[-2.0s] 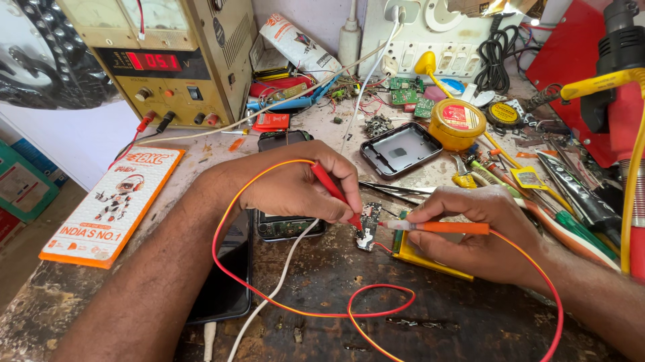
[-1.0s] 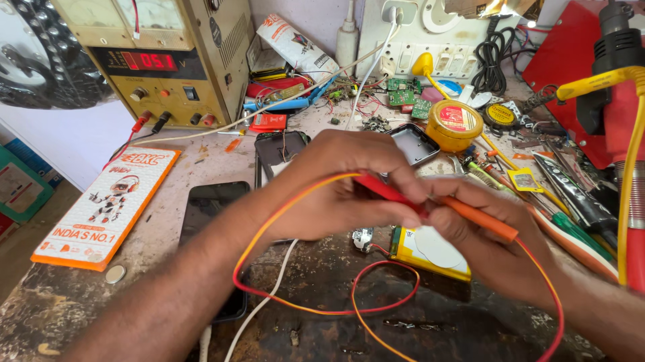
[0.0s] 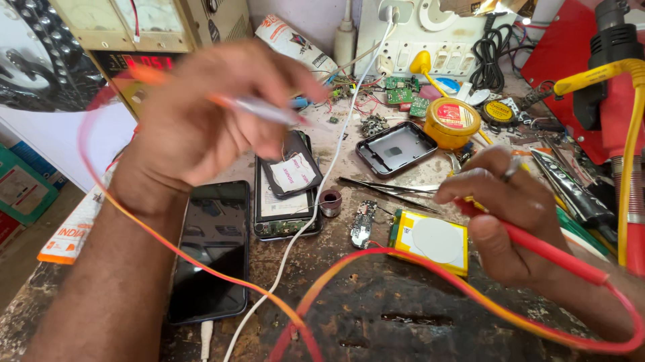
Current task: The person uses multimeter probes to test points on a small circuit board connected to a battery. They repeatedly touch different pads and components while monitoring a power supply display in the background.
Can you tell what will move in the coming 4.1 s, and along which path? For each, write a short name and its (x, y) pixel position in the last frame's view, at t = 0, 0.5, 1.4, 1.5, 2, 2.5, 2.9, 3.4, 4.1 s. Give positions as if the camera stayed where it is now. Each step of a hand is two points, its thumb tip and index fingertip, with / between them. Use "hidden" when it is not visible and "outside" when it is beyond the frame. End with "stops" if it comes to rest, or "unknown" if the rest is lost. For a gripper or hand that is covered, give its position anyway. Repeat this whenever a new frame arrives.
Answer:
red test probe: (529, 242) (470, 284) (429, 233) (429, 239) (417, 236) (416, 229) stops
orange test probe with LED tip: (217, 96) (327, 223) (332, 212) (332, 211) (330, 209) (333, 202) stops
left hand: (258, 66)/(283, 106) (337, 249)/(347, 253) (342, 241)/(348, 243) (341, 240)/(349, 242) (339, 238)/(347, 240) (342, 227)/(351, 225) (341, 227)/(355, 215) stops
right hand: (466, 214)/(445, 193) (425, 280)/(410, 268) (413, 244)/(409, 230) (413, 248)/(408, 235) (408, 247)/(400, 233) (405, 238)/(399, 224) stops

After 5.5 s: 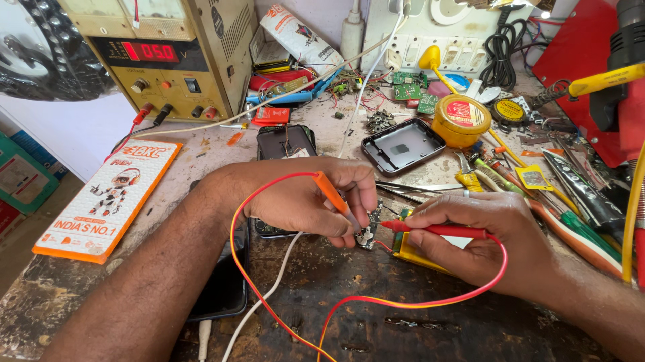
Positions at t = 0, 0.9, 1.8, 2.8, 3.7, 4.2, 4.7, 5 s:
red test probe: (433, 229) (437, 231) (431, 245) (426, 246) (432, 245) (458, 208) (489, 232) (446, 283)
orange test probe with LED tip: (337, 200) (334, 204) (328, 207) (327, 208) (328, 210) (336, 198) (318, 182) (326, 193)
left hand: (344, 228)/(366, 212) (344, 237)/(351, 230) (338, 247)/(344, 241) (338, 248)/(346, 240) (340, 250)/(346, 243) (356, 232)/(357, 222) (338, 224)/(337, 216) (346, 237)/(342, 226)
right hand: (416, 242)/(414, 226) (418, 242)/(417, 230) (419, 257)/(411, 240) (418, 261)/(409, 241) (420, 259)/(413, 241) (440, 219)/(433, 189) (476, 239)/(453, 228) (424, 290)/(415, 269)

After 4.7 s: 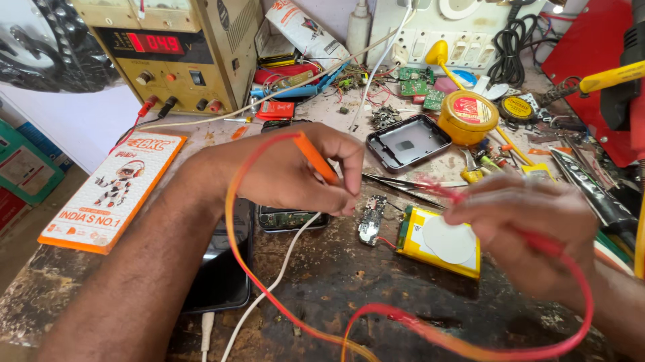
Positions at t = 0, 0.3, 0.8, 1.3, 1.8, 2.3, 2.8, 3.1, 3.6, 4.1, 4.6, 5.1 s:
red test probe: (489, 215) (447, 265) (454, 268) (451, 266) (448, 268) (446, 267) (449, 265) (447, 266) (449, 252) (449, 227) (446, 229) (448, 233)
orange test probe with LED tip: (324, 168) (331, 179) (336, 180) (337, 182) (337, 182) (336, 182) (338, 181) (333, 180) (338, 183) stops
left hand: (343, 208)/(342, 201) (350, 221)/(346, 211) (356, 222)/(350, 211) (356, 221)/(351, 212) (356, 222)/(352, 211) (356, 223)/(352, 211) (357, 223)/(351, 212) (356, 223)/(348, 212) (356, 224)/(351, 214) stops
right hand: (476, 222)/(455, 212) (426, 273)/(417, 252) (427, 278)/(426, 257) (429, 274)/(431, 255) (425, 277)/(429, 258) (425, 277)/(428, 259) (425, 278)/(426, 258) (423, 279)/(424, 258) (424, 261)/(422, 242) (436, 241)/(428, 218) (433, 242)/(428, 225) (436, 247)/(431, 229)

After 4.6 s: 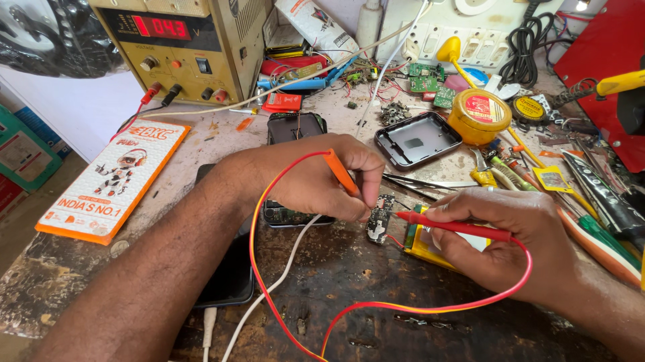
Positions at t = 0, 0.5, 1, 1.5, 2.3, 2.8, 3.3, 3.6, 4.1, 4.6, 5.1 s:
red test probe: (453, 225) (455, 229) (448, 229) (447, 228) (454, 204) (453, 206) (455, 208) (462, 186) (438, 164) (420, 163) (418, 169)
right hand: (439, 238)/(436, 220) (443, 243)/(438, 224) (437, 245)/(433, 223) (439, 243)/(431, 222) (445, 219)/(435, 200) (447, 221)/(434, 201) (443, 222)/(437, 206) (446, 200)/(437, 182) (422, 172)/(420, 166) (411, 185)/(407, 170) (408, 190)/(407, 176)

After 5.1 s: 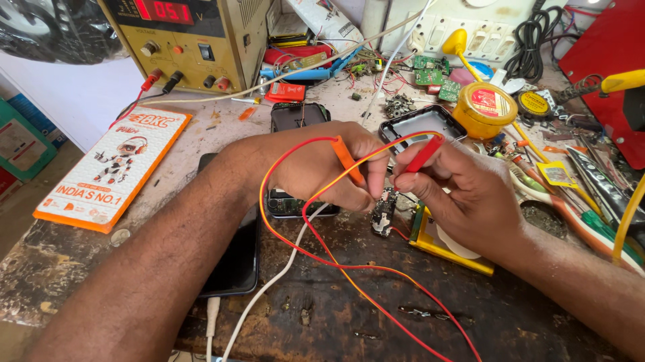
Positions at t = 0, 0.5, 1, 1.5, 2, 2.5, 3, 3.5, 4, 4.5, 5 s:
red test probe: (416, 164) (416, 166) (417, 166) (417, 165) (427, 177) (442, 172) (441, 172) (442, 160) (442, 157) (442, 157) (439, 164)
right hand: (406, 185)/(404, 172) (406, 184)/(408, 170) (404, 187)/(404, 172) (404, 185)/(404, 172) (403, 196)/(406, 181) (411, 191)/(412, 180) (412, 187)/(409, 181) (416, 179)/(412, 177) (416, 174)/(411, 169) (416, 174)/(411, 169) (410, 183)/(408, 173)

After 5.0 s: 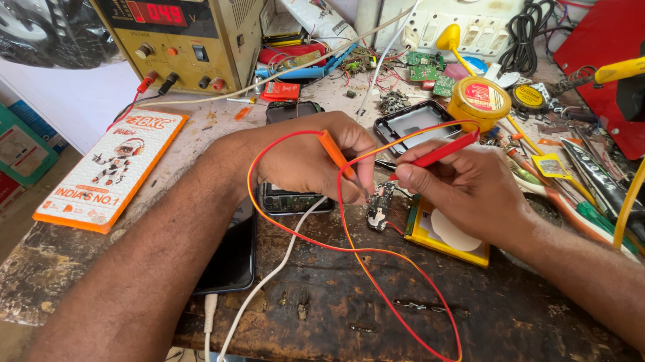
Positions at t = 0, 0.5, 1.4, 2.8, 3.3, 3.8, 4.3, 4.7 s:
red test probe: (433, 157) (432, 149) (381, 124) (409, 120) (413, 122) (433, 134) (430, 154) (427, 158)
orange test probe with LED tip: (343, 162) (343, 162) (342, 161) (345, 151) stops
left hand: (355, 204)/(357, 196) (357, 202)/(358, 195) (356, 206)/(357, 195) (364, 196)/(359, 181) stops
right hand: (404, 177)/(402, 167) (408, 168)/(403, 162) (377, 150)/(375, 149) (395, 144)/(386, 133) (396, 147)/(386, 140) (415, 157)/(406, 151) (412, 179)/(404, 169) (409, 185)/(402, 172)

